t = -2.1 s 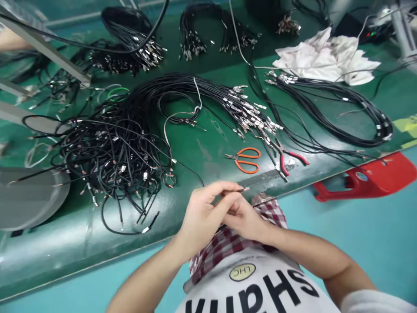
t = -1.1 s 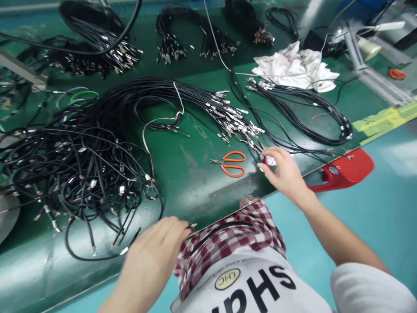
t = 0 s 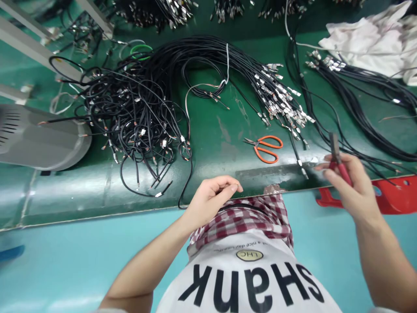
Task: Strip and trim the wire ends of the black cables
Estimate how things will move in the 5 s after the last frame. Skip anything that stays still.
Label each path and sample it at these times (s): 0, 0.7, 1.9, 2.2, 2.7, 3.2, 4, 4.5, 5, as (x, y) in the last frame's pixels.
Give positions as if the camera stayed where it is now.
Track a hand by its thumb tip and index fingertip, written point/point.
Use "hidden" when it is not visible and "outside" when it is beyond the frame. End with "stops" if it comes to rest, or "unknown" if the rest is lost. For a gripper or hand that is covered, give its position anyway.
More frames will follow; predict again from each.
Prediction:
red-handled pliers: hidden (271, 201) (266, 209) (265, 211) (266, 217) (277, 244) (280, 249) (286, 235) (268, 224)
left hand: (238, 186)/(241, 192) (234, 197)/(240, 206) (234, 202)/(234, 212) (233, 205)/(235, 214) (233, 208)/(234, 216) (236, 240)/(237, 249) (237, 241)/(236, 252) (222, 215)/(224, 221) (228, 220)/(234, 221)

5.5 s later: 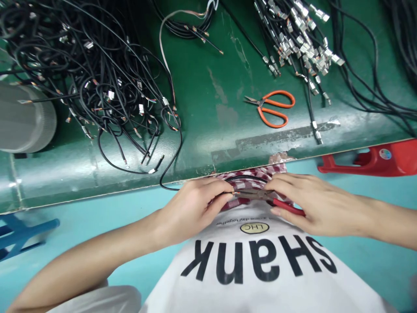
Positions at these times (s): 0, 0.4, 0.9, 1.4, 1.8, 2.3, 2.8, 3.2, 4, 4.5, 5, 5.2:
red-handled pliers: (272, 199) (275, 205) (292, 208) (326, 163) (352, 129) (345, 108) stops
single black cable: (161, 183) (163, 184) (173, 178) (184, 161) (180, 178) (179, 180) (184, 182) (187, 179) (189, 176) (186, 172) (185, 176) (188, 177)
left hand: (230, 196)/(236, 196) (229, 203)/(235, 203) (214, 200)/(221, 199) (212, 189)/(216, 181) (242, 160)/(245, 162) (242, 163)/(242, 164) (246, 164)/(240, 168) (246, 161)/(242, 168) (243, 161)/(240, 166) (242, 161)/(244, 167) (246, 156)/(248, 153) (248, 157)/(244, 158)
right hand: (275, 210)/(267, 195) (277, 214)/(269, 205) (298, 222)/(286, 209) unknown

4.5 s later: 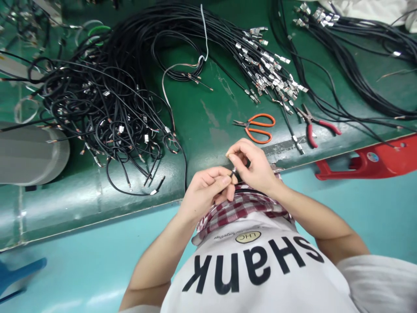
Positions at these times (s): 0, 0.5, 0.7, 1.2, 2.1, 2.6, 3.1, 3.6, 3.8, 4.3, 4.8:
orange-handled scissors: (257, 127) (257, 127) (257, 127) (257, 127) (261, 184) (253, 186) (254, 186) (253, 186) (253, 187) (261, 182) (254, 184)
single black cable: (186, 189) (185, 193) (188, 193) (187, 193) (182, 179) (182, 178) (183, 176) stops
left hand: (232, 175)/(235, 181) (235, 171)/(237, 168) (237, 172)/(234, 173) (235, 175)/(230, 174) (224, 169)/(229, 159) (223, 173)/(229, 164) (224, 173)/(229, 163) (224, 172)/(228, 161) (224, 172)/(228, 162) (222, 170)/(227, 161) (220, 173)/(227, 161)
right hand: (233, 159)/(230, 160) (249, 197)/(250, 198) (246, 184)/(250, 179) (235, 172)/(230, 166) (270, 193)/(254, 194) (256, 181)/(249, 208) (251, 181)/(251, 210) (250, 182)/(252, 211) (251, 183)/(253, 212) (260, 175)/(253, 209) (252, 174)/(249, 206)

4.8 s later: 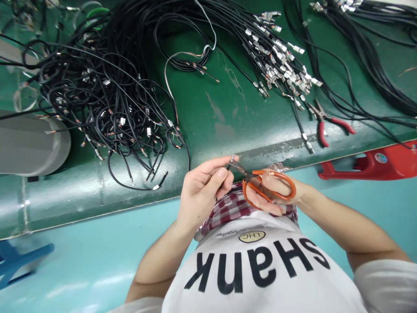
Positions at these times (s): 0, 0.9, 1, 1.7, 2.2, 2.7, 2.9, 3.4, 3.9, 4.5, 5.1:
orange-handled scissors: (263, 184) (276, 183) (275, 185) (268, 187) (266, 187) (275, 158) (267, 159) (272, 154) (263, 150) (267, 134) (242, 126)
single black cable: (189, 171) (190, 169) (190, 170) (190, 171) (190, 171) (191, 176) (192, 178) (191, 174) (190, 185) (197, 186) (190, 189)
left hand: (228, 172)/(235, 158) (236, 170)/(236, 168) (238, 171)/(235, 169) (240, 174)/(234, 172) (239, 173)/(235, 171) (240, 172)/(233, 165) (239, 175)/(227, 165) (234, 171)/(234, 161) (236, 166)/(241, 167) (241, 164)/(244, 167) (238, 166)/(242, 173)
right hand: (263, 173)/(257, 207) (280, 180)/(271, 207) (277, 187)/(269, 212) (266, 185)/(263, 211) (262, 190)/(265, 209) (247, 174)/(260, 162) (240, 171)/(253, 165) (249, 164)/(257, 159) (251, 165)/(259, 145) (278, 142)/(272, 123) (319, 129)/(325, 112)

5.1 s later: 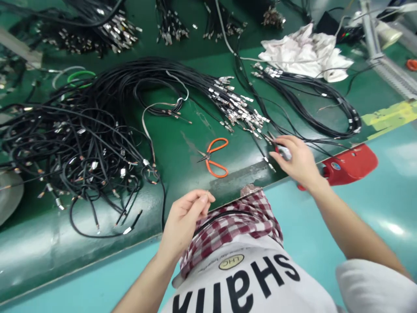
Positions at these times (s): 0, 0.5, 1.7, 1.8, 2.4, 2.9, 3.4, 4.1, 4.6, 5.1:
red-handled pliers: (280, 149) hidden (252, 211) (251, 212) (262, 240) (262, 246) (261, 237) (255, 217) (287, 147) (289, 147)
single black cable: (163, 226) (160, 228) (158, 237) (157, 237) (161, 242) (162, 241) (158, 239) (155, 236) (157, 230) (158, 229)
left hand: (208, 195)/(214, 200) (209, 198)/(216, 195) (220, 220)/(224, 226) (220, 221)/(224, 228) (222, 247)/(226, 256) (221, 255)/(226, 263) (200, 252)/(205, 255) (219, 227)/(223, 224) (206, 200)/(215, 192) (203, 199)/(209, 204)

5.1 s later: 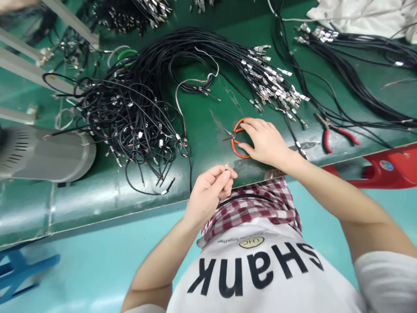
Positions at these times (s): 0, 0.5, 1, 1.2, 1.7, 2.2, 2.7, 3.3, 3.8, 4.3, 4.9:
orange-handled scissors: (240, 137) (259, 150) (257, 186) (258, 186) (259, 186) (257, 184) (270, 185) (255, 136) stops
single black cable: (191, 190) (188, 185) (189, 181) (189, 180) (190, 178) (191, 179) (190, 175) (178, 193) (170, 197) (168, 199) (165, 209)
thin grey-white wire: (179, 85) (179, 85) (179, 85) (179, 85) (179, 85) (179, 85) (179, 85) (179, 85) (173, 87) (179, 90) (187, 92)
left hand: (232, 172)/(236, 178) (224, 173)/(230, 166) (227, 175)/(231, 164) (226, 176)/(231, 165) (228, 176)/(232, 165) (229, 174)/(232, 164) (224, 171)/(230, 162) (215, 163)/(221, 169) (209, 162)/(213, 169) (206, 162)/(211, 168) (209, 171)/(209, 175)
right hand: (244, 143)/(242, 128) (258, 163)/(253, 157) (262, 189)/(258, 205) (259, 181)/(256, 203) (257, 179)/(259, 201) (251, 190)/(259, 200) (270, 186)/(270, 202) (255, 141)/(257, 130) (202, 71)/(209, 80) (207, 61)/(210, 67) (217, 66)/(219, 70)

